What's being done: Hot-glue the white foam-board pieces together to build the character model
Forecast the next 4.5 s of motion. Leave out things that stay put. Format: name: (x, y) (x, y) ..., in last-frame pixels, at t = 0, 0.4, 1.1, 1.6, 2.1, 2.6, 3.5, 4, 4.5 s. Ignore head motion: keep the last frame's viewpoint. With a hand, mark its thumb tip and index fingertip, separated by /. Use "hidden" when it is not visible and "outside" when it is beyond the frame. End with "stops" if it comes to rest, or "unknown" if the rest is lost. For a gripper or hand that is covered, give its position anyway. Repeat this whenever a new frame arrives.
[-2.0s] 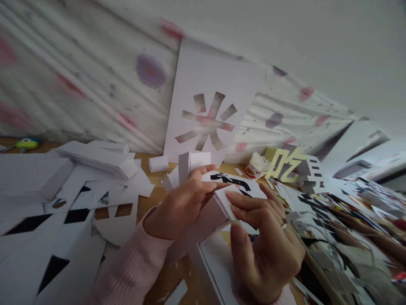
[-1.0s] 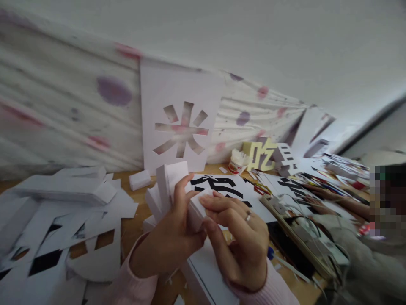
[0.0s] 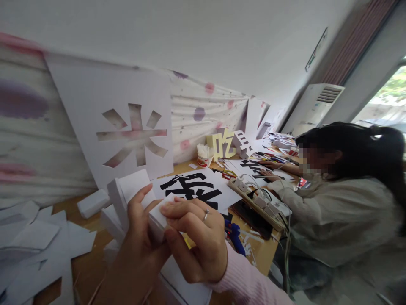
left hand: (180, 222)/(153, 189) (180, 225)/(155, 189) (170, 233)/(152, 188) (113, 211)/(134, 188) (114, 238)/(127, 199) (111, 259)/(129, 194) unknown
right hand: (170, 233)/(168, 239) (174, 229)/(167, 237) (166, 229)/(156, 240) (111, 253)/(106, 238) (123, 214)/(113, 231) (156, 269)/(153, 225) outside/(178, 262) (176, 291)/(179, 246) (181, 275)/(187, 238)

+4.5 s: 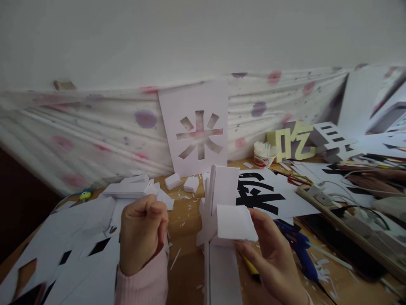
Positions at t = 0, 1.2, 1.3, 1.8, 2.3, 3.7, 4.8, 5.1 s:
left hand: (160, 199)/(157, 228) (209, 230)/(214, 230) (208, 231)/(213, 233) (212, 230)/(216, 235) (166, 188)/(183, 195) (198, 208)/(188, 193) (219, 210)/(212, 196) (222, 207)/(211, 194)
right hand: (236, 237)/(242, 214) (210, 264)/(217, 234) (211, 266)/(217, 235) (213, 261)/(214, 236) (238, 248)/(247, 220) (196, 211)/(198, 191) (207, 213)/(222, 196) (208, 211)/(221, 194)

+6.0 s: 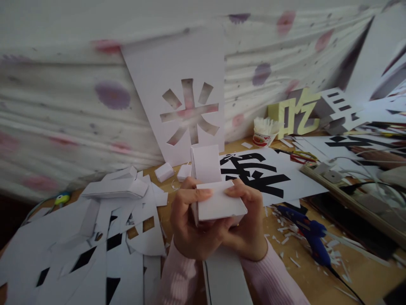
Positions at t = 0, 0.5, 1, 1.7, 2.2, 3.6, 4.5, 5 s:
left hand: (230, 216)/(213, 200) (197, 228)/(149, 153) (130, 198)/(108, 174) (158, 201)/(116, 177) (155, 201)/(110, 179) (171, 199)/(153, 185) (174, 195)/(187, 211) (154, 208)/(152, 234)
right hand: (211, 217)/(227, 196) (204, 218)/(225, 195) (208, 211)/(231, 192) (200, 219)/(223, 196) (201, 218)/(223, 198) (205, 220)/(231, 197) (202, 224)/(225, 201) (205, 220)/(225, 197)

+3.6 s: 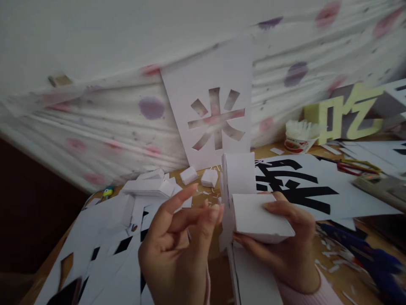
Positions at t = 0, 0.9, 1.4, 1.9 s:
left hand: (211, 201)/(194, 187) (214, 198)/(224, 214) (191, 208)/(189, 232) unknown
right hand: (237, 227)/(270, 205) (234, 229)/(261, 209) (237, 227)/(260, 206) (226, 226)/(244, 207)

